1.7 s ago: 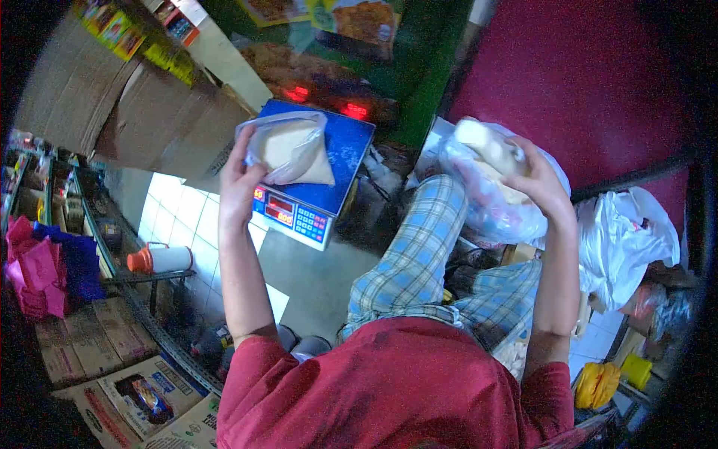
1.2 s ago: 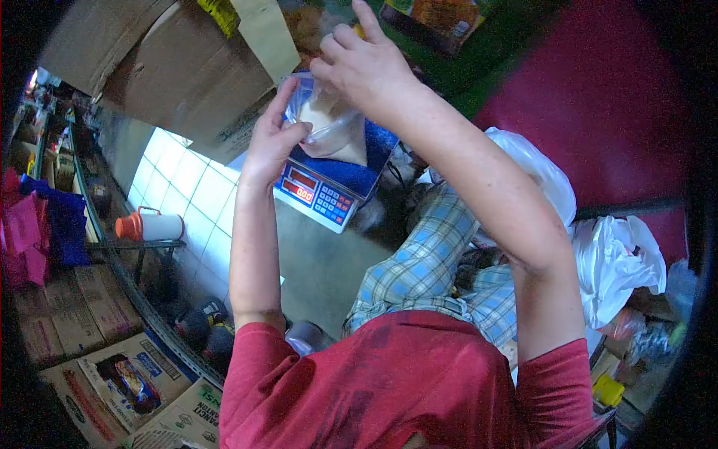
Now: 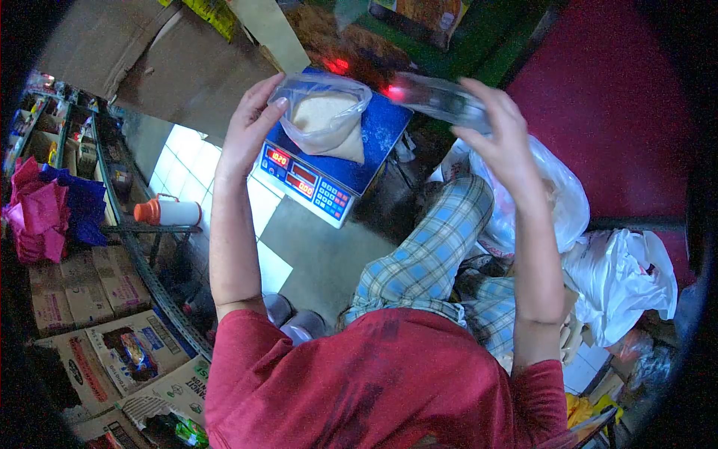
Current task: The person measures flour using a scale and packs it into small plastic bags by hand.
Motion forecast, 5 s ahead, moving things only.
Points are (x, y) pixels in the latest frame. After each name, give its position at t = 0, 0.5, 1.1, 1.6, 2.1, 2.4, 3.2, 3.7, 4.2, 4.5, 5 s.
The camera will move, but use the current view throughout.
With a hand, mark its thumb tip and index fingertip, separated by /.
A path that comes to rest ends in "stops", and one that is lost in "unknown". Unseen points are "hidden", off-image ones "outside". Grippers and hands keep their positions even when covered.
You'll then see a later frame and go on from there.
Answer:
clear cut-bottle scoop with yellow cap: (441, 101) (337, 111) (358, 105) (356, 106) (472, 132) (539, 199) hidden hidden (554, 200) stops
left hand: (284, 102)/(277, 76) (284, 98)/(291, 91) (204, 116)/(210, 106) (204, 118)/(213, 104) (224, 104)/(242, 82) (372, 189)/(410, 174) (562, 247)/(546, 279) (548, 254)/(546, 287) (556, 189)/(568, 220) (546, 155)/(546, 175) (557, 153)/(565, 177)
right hand: (461, 131)/(466, 84) (366, 106)/(351, 84) (378, 123)/(375, 86) (373, 125)/(371, 84) (501, 170)/(510, 130) (552, 219)/(569, 200) (641, 221)/(635, 207) (613, 228)/(598, 206) (586, 196)/(600, 188) (580, 184)/(592, 177) (546, 196)/(556, 181)

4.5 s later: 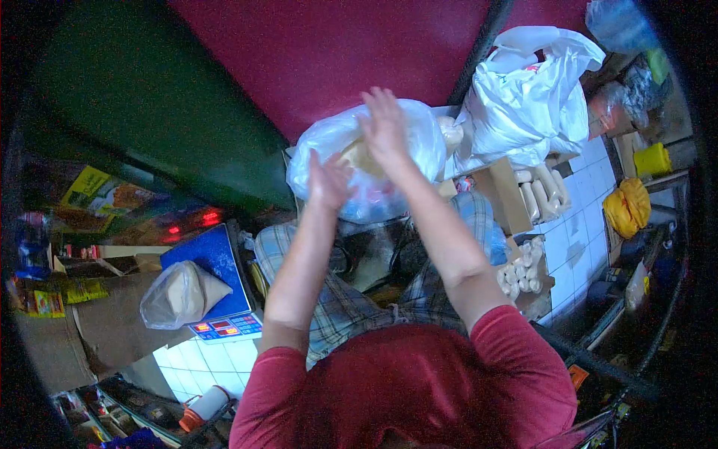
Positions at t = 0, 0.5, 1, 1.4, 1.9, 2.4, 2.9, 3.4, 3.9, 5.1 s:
left hand: (308, 144)/(340, 146) (310, 133)/(347, 130) (316, 127)/(357, 116) (315, 129)/(349, 125) (270, 141)/(283, 142) (306, 157)/(309, 157) (319, 180)/(315, 174) (301, 148)/(282, 128) (288, 133)/(286, 130) (290, 125)/(297, 134)
right hand: (355, 123)/(359, 101) (354, 162)/(350, 139) (343, 114)/(353, 89) (344, 173)/(337, 151) (385, 173)/(382, 147) (377, 184)/(377, 179) (382, 210)/(388, 197) (403, 203)/(409, 202) (428, 121)/(432, 114) (381, 102)/(380, 105)

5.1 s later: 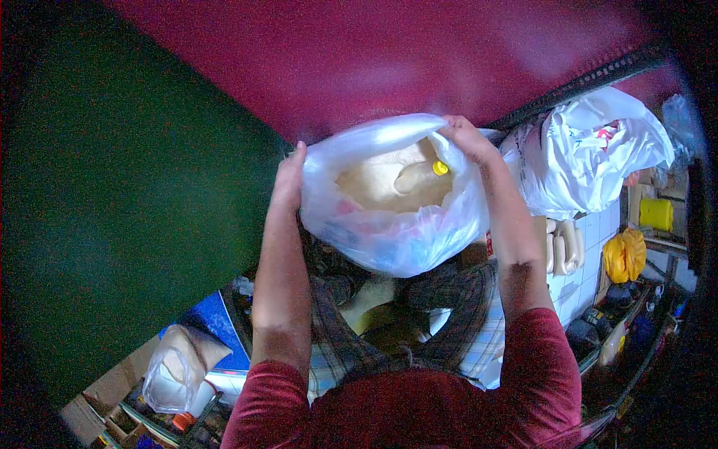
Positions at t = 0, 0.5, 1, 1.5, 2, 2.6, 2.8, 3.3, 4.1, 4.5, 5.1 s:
small clear plastic bag of flour: (181, 365) (181, 365) (181, 365) (181, 365) (181, 365) (181, 365) (181, 365) (182, 365) (202, 413) (496, 384) (542, 367)
large open plastic-lined flour sack: (393, 193) (399, 196) (408, 190) (412, 208) (403, 196) (415, 194) stops
left hand: (305, 144)/(312, 152) (343, 164)/(333, 154) (328, 143)/(335, 149) (358, 147)/(339, 126) (389, 299)/(393, 267) (221, 418)/(191, 425) (161, 415)/(143, 408) (158, 385)/(134, 368) outside (475, 448)/(479, 436) (569, 359)/(569, 348)
right hand: (435, 131)/(431, 133) (434, 134)/(426, 137) (434, 267)/(430, 214) (469, 252)/(485, 230) (496, 168)/(483, 161) (519, 233)/(539, 210) (496, 293)/(512, 262) (212, 404)/(185, 398) outside (540, 426)/(544, 427) (564, 412)/(569, 410)

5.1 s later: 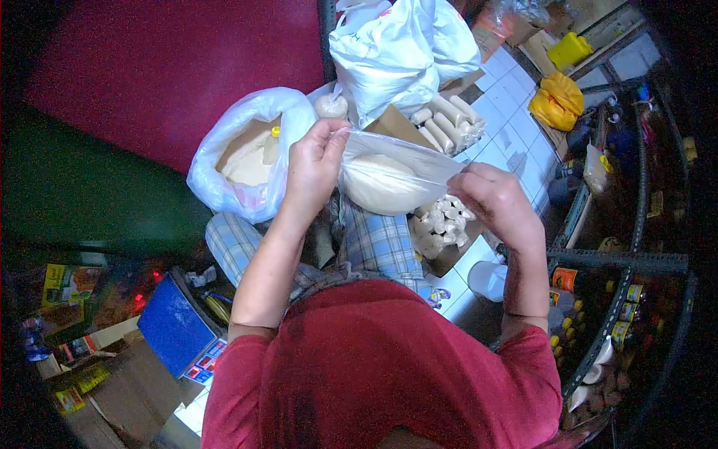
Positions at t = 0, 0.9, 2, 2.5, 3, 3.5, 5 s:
small clear plastic bag of flour: (387, 177) (358, 181) (373, 194) (381, 199) (351, 198) (362, 183) (361, 205)
left hand: (345, 132)/(348, 129) (340, 184)/(327, 133) (369, 204)/(379, 166) (384, 214)/(386, 162) (380, 165)/(387, 143) (362, 147)/(372, 147) (377, 194)/(381, 156)
right hand: (460, 196)/(458, 186) (352, 173)/(346, 163) (303, 230)/(304, 219) (304, 231)/(300, 210) (320, 114)/(322, 107) (397, 141)/(402, 129) (372, 153)/(364, 161)

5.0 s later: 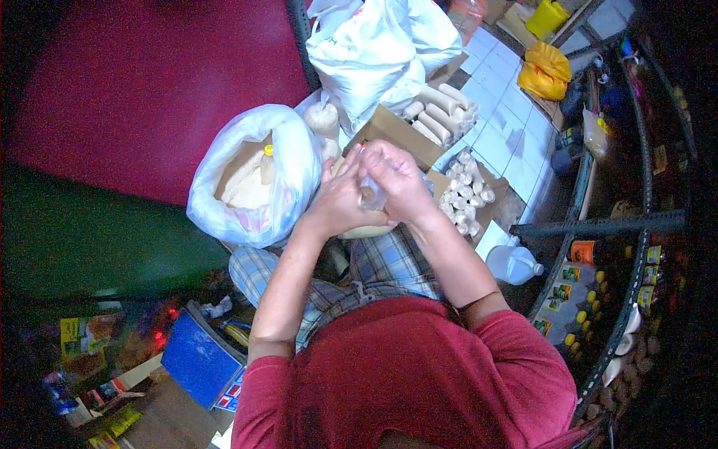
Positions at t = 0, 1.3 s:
small clear plastic bag of flour: (366, 213) (376, 200)
left hand: (381, 200)/(378, 160) (393, 189)/(398, 168)
right hand: (368, 160)/(360, 169) (396, 189)/(390, 169)

